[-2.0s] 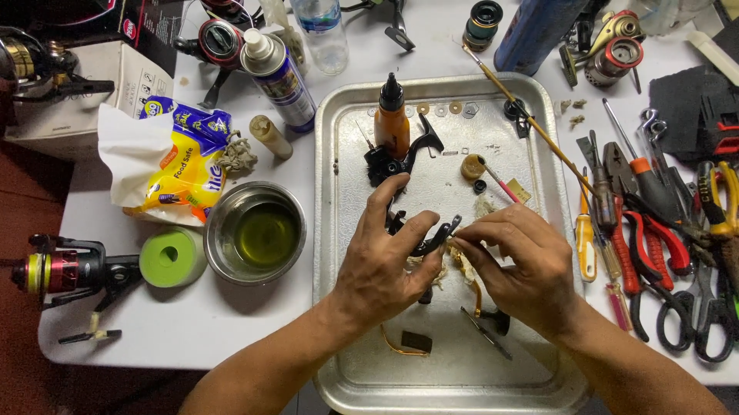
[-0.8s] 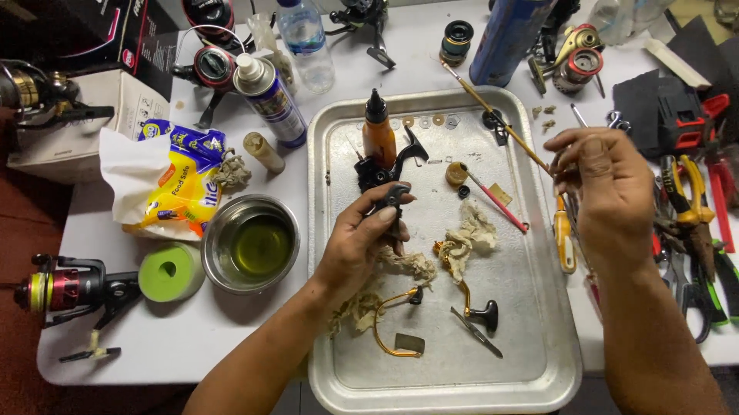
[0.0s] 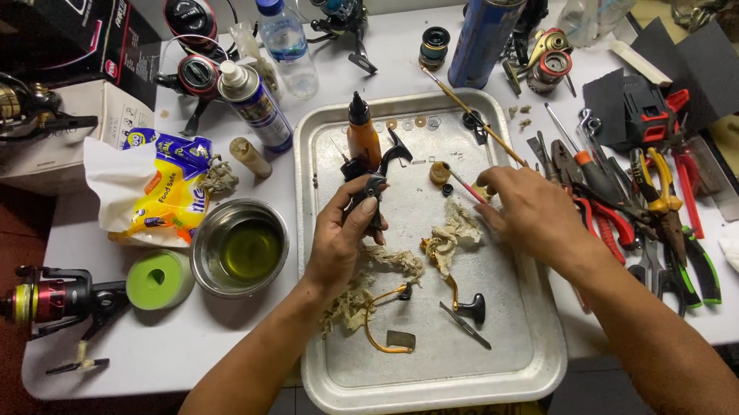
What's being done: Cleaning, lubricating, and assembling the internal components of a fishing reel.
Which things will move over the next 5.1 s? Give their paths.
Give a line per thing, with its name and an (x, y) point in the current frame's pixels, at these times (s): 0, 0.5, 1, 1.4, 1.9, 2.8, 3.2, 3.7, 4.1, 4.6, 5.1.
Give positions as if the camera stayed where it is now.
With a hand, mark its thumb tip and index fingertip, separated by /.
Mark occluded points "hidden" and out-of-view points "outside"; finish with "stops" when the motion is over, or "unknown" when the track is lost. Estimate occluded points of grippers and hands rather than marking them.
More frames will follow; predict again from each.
black fishing reel rotor: (367, 198) (368, 208) (372, 207) (373, 208) (380, 214) (381, 217) (382, 219) (379, 215) (368, 210) stops
small red-handled brush: (473, 193) (470, 175) (458, 148) (453, 148) (436, 194) (419, 195) (418, 195) (445, 173) (453, 156) (452, 182) (448, 185)
left hand: (372, 205)/(380, 181) (377, 207)/(385, 194) (379, 206)/(390, 195) (385, 209)/(389, 200) (392, 220)/(396, 204) (395, 222)/(398, 205) (398, 225)/(400, 207) (393, 221)/(394, 203) (383, 212)/(383, 196) stops
right hand: (478, 211)/(484, 184) (480, 175)/(460, 165) (453, 157)/(448, 151) (455, 156)/(449, 149) (461, 209)/(453, 201) (451, 214)/(441, 211) (454, 216)/(445, 208) (482, 191)/(476, 184) (483, 168)/(469, 157) (479, 198)/(467, 180) (469, 209)/(470, 180)

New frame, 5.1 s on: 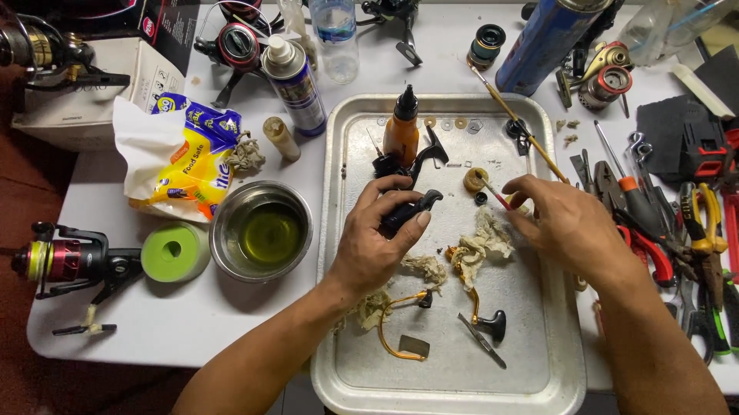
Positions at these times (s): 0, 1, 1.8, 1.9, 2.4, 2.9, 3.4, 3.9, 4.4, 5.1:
small red-handled brush: (503, 201) (510, 226) stops
right hand: (504, 222)/(509, 192) (439, 263)/(440, 258) (479, 180)/(474, 171) (478, 179)/(474, 171) (475, 180)/(472, 173) (478, 183)/(473, 173) (440, 214)/(436, 209) (441, 211)/(433, 210) (444, 208)/(435, 211) (435, 216)/(436, 206)

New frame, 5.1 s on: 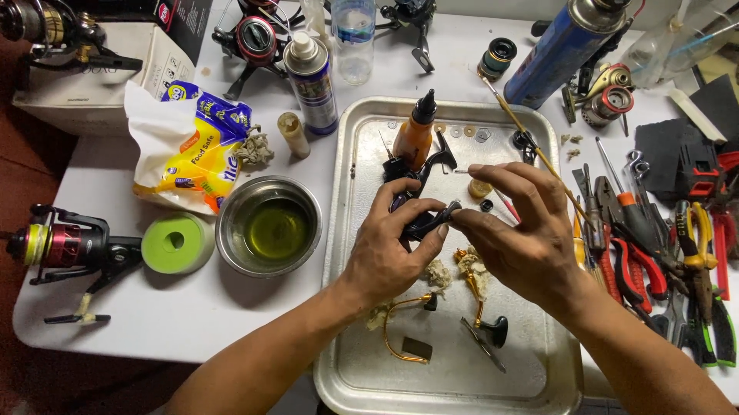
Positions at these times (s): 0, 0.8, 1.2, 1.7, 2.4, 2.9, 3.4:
black fishing reel rotor: (426, 221) (425, 222) (426, 220) (399, 184) (396, 182) (402, 184) (410, 191)
crumpled stained tissue: (376, 317) (376, 317) (376, 317) (376, 317) (364, 306) (387, 296) (387, 296)
left hand: (444, 231)/(441, 207) (438, 235)/(436, 201) (442, 236)/(439, 200) (407, 192)/(405, 173) (400, 189)/(405, 170) (401, 193)/(413, 166) (413, 199)/(415, 172)
right hand: (452, 219)/(455, 208) (453, 227)/(460, 214) (458, 224)/(460, 221) (430, 269)/(430, 243) (374, 299)/(372, 290) (451, 301)/(451, 272) outside

